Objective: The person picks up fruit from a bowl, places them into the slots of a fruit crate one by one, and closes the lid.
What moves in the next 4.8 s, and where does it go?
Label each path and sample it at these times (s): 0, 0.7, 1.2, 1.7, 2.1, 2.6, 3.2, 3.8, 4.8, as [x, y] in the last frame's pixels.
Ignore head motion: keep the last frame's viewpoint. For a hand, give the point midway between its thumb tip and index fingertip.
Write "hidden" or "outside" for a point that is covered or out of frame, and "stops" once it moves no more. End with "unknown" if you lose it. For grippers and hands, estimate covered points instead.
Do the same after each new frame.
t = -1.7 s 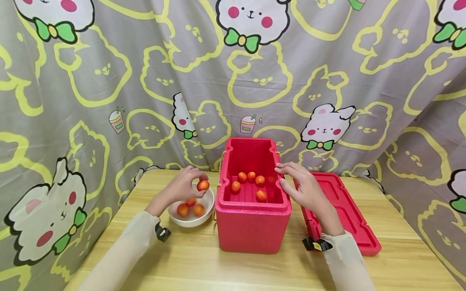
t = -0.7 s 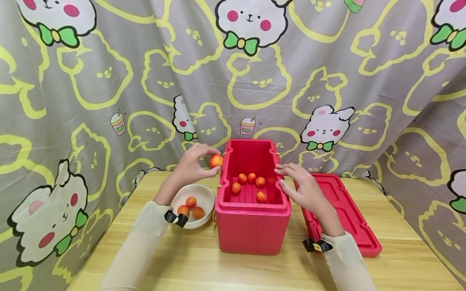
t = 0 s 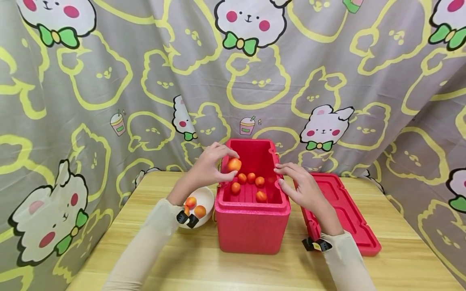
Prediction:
small orange-red fruit: [234, 165] [242, 171] [244, 181] [245, 191] stops
small orange-red fruit: [199, 211] [199, 211] [199, 211] [199, 211] [199, 211] [199, 211] [199, 211] [200, 203] [194, 170]
left hand: [237, 166] [245, 173] [247, 172] [235, 168] [217, 170] [209, 188] [201, 211] [201, 208] [197, 172]

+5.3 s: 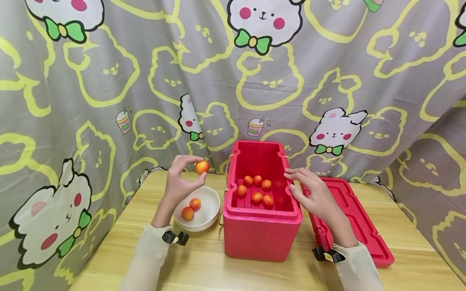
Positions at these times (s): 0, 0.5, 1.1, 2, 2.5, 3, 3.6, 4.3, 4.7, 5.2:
small orange-red fruit: [202, 167] [210, 169] [227, 168] [242, 172] [247, 171] [269, 202] stops
left hand: [203, 168] [212, 171] [230, 169] [245, 174] [249, 174] [254, 168] [244, 163] [215, 170] [206, 185] [200, 201]

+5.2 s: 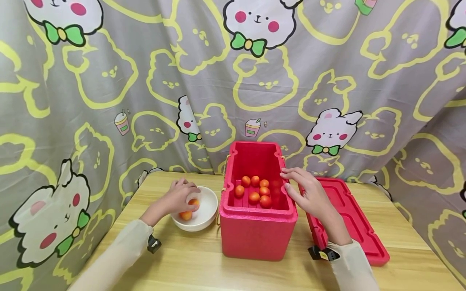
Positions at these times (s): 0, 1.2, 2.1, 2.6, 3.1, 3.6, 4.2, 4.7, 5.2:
small orange-red fruit: [194, 204] [197, 205] [203, 182] [211, 169] [219, 160] [233, 155] [245, 161] [248, 167] [251, 193]
left hand: [198, 202] [199, 208] [206, 185] [214, 171] [221, 162] [235, 157] [247, 164] [250, 170] [251, 171]

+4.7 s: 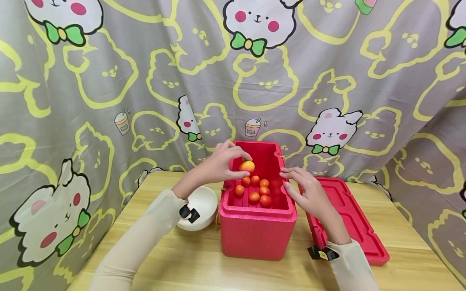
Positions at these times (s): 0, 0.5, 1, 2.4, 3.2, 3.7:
small orange-red fruit: [248, 167] [251, 193] stops
left hand: [250, 169] [250, 171] [245, 170] [204, 186] [190, 208] [190, 208]

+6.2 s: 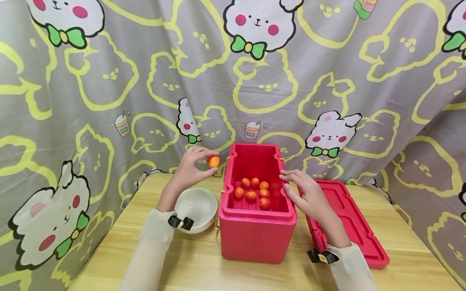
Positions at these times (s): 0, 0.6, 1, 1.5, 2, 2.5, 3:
small orange-red fruit: [213, 162] [222, 154] [233, 157] [242, 165] [248, 171] [248, 172] [245, 208]
left hand: [218, 163] [226, 156] [236, 159] [246, 168] [251, 175] [253, 174] unknown

